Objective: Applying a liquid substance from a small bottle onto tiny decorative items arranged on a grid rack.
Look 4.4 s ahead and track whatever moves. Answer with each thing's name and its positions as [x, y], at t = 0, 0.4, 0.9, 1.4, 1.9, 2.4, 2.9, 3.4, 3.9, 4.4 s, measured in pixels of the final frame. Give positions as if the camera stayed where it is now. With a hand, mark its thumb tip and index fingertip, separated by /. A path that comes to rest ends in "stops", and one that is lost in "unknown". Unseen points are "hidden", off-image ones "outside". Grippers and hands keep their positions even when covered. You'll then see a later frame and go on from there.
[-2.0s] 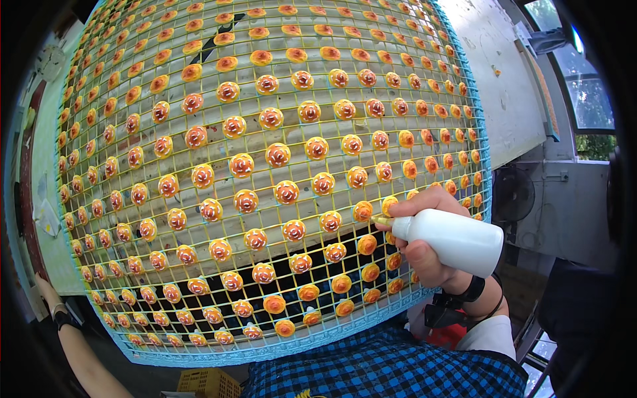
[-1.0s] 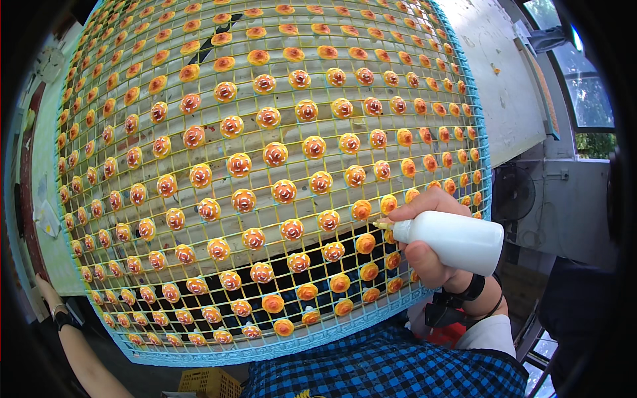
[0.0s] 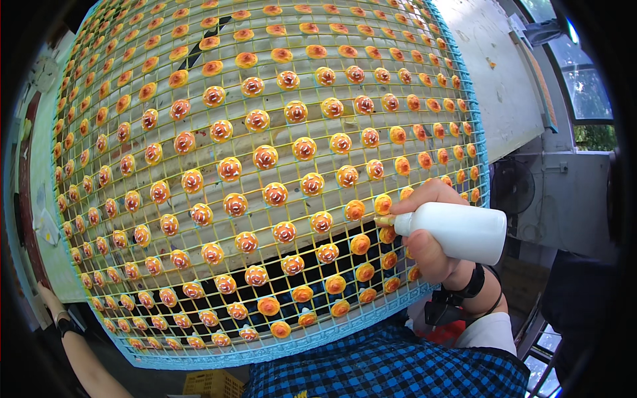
right hand: [407, 238]/[406, 219] [410, 232]/[408, 214] [407, 231]/[407, 210] [407, 228]/[405, 203] [405, 230]/[402, 202] [405, 233]/[398, 197] [402, 227]/[399, 207] stops

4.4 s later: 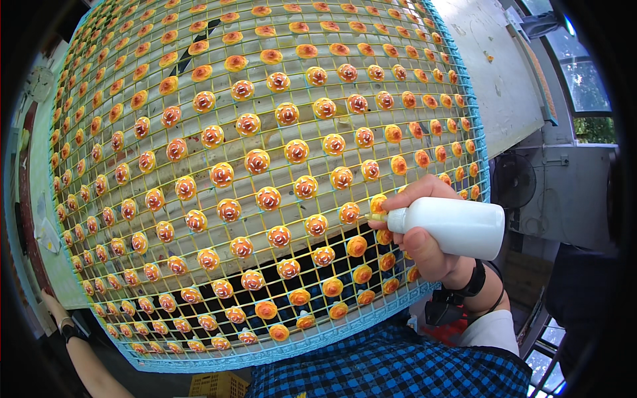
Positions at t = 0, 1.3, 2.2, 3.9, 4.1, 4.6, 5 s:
white squeeze bottle with fine nozzle: [451, 227] [450, 228] [443, 235] [414, 346] [421, 337] [375, 337] [409, 317]
left hand: [46, 288]/[51, 286] [47, 289]/[51, 286] [48, 291]/[52, 287] [50, 279]/[60, 286] [51, 282]/[59, 289] [50, 279]/[60, 288] [53, 277]/[63, 286]
right hand: [401, 238]/[396, 212] [399, 233]/[397, 213] [394, 248]/[390, 218] [368, 364]/[363, 319] [379, 359]/[375, 309] [330, 369]/[319, 327] [360, 353]/[349, 310]

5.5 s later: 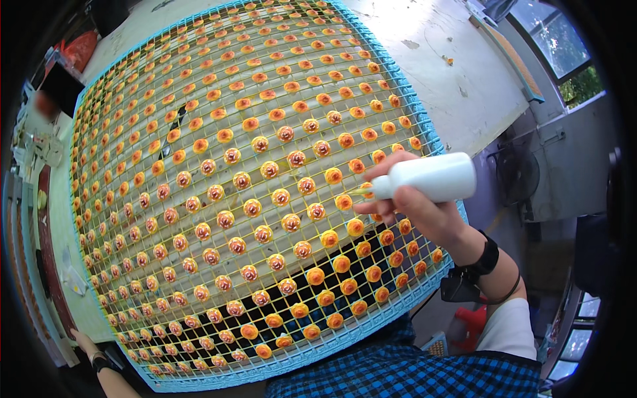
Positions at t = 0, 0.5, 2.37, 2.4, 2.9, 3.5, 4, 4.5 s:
white squeeze bottle with fine nozzle: [428, 179] [401, 150] [313, 350] stops
right hand: [401, 191]/[385, 173] [370, 167]/[353, 153] [275, 359]/[280, 332] stops

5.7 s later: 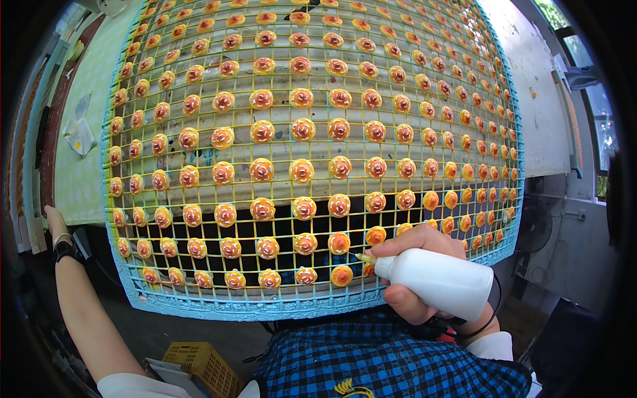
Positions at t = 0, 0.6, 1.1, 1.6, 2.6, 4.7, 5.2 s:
right hand: [380, 295]/[389, 255] [386, 284]/[392, 253] [382, 277]/[392, 248] [375, 279]/[385, 241] [380, 284]/[388, 244] [373, 296]/[380, 249] [378, 295]/[385, 248]

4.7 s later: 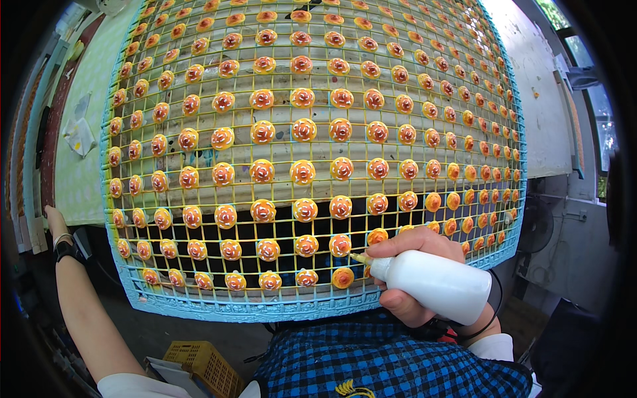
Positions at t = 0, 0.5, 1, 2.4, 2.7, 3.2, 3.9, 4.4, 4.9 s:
white squeeze bottle with fine nozzle: [434, 284] [438, 284] [442, 285] [457, 276] [454, 277] [457, 279] stops
right hand: [375, 300]/[382, 252] [381, 299]/[388, 251] [387, 297]/[393, 255] [411, 281]/[412, 244] [403, 287]/[411, 242] [408, 290]/[413, 245] [402, 293]/[411, 249] [411, 292]/[415, 253] [408, 290]/[415, 251]

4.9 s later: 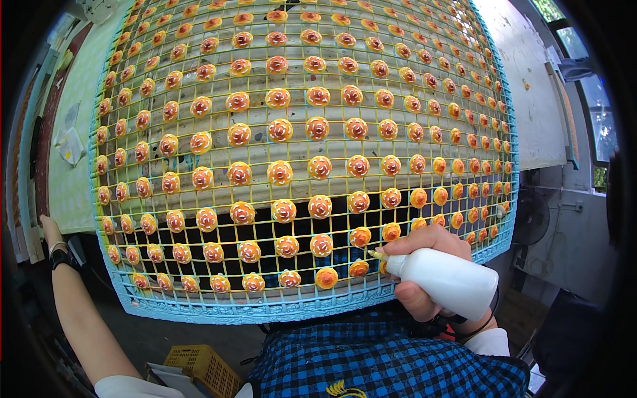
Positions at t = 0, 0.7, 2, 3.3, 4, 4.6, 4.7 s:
white squeeze bottle with fine nozzle: [445, 282] [451, 281] [455, 276] [452, 269] [447, 279] stops
right hand: [392, 290]/[399, 250] [398, 290]/[408, 249] [406, 282]/[410, 246] [402, 279]/[404, 243] [393, 291]/[402, 245] stops

